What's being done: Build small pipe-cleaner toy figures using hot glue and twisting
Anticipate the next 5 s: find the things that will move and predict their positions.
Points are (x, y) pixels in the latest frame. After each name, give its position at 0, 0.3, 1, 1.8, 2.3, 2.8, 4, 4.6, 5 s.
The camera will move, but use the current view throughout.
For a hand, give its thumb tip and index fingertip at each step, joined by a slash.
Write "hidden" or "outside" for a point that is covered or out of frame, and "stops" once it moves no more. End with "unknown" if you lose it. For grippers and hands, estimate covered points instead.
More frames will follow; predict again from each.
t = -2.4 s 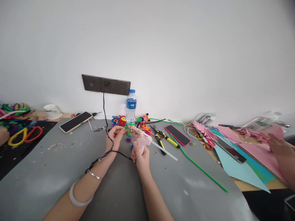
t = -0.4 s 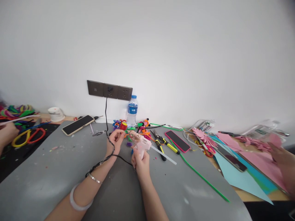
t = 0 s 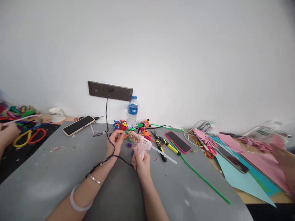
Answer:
pink hot glue gun: (142, 143) (143, 141) (143, 139) (128, 127) (60, 148) (79, 149) stops
small green pipe-cleaner piece: (127, 133) (127, 132) (126, 133) (130, 136) (132, 139) (132, 139) (134, 139) (135, 141) (137, 142)
right hand: (135, 148)/(131, 149) (136, 147)/(132, 149) (136, 146)/(137, 150) (123, 136)/(121, 133) (66, 165)/(70, 141) (128, 137)/(126, 128) (139, 138)/(140, 140) stops

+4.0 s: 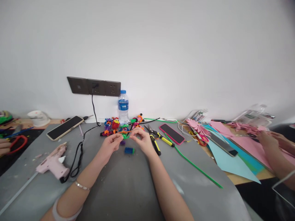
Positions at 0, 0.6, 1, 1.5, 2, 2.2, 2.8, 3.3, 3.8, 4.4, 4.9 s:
small green pipe-cleaner piece: (125, 137) (126, 139) (128, 140) (129, 142) (130, 146) stops
left hand: (124, 136)/(122, 140) (126, 138)/(125, 141) (128, 140)/(126, 142) (128, 142)/(126, 145) (129, 144)/(128, 149) stops

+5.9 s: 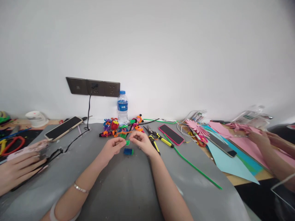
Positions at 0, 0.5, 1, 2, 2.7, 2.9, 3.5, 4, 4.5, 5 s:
right hand: (130, 139)/(131, 140) (131, 136)/(132, 137) (129, 138)/(130, 139) (129, 139)/(129, 140) (132, 135)/(128, 138) (131, 135)/(127, 137) (130, 137)/(126, 135) stops

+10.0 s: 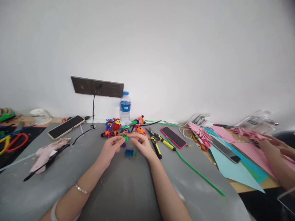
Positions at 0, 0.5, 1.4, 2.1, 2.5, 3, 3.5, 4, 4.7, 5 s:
small green pipe-cleaner piece: (126, 139) (126, 139) (126, 138) (126, 139) (127, 141) (127, 142) (128, 145) (130, 149) (131, 152) (130, 152)
left hand: (125, 138)/(124, 142) (126, 139)/(124, 143) (125, 138)/(124, 141) (125, 138)/(123, 143) (126, 139)/(123, 144) (127, 140)/(125, 145) (128, 143)/(124, 149) (130, 146)/(125, 152) (131, 150)/(125, 155) (131, 149)/(124, 154)
right hand: (131, 139)/(127, 137) (130, 140)/(127, 138) (130, 140)/(131, 140) (128, 142)/(129, 142) (128, 143)/(128, 144) (129, 143)/(129, 141) (129, 146)/(127, 144) (131, 149)/(130, 148) (131, 153)/(132, 151) (131, 153)/(132, 151)

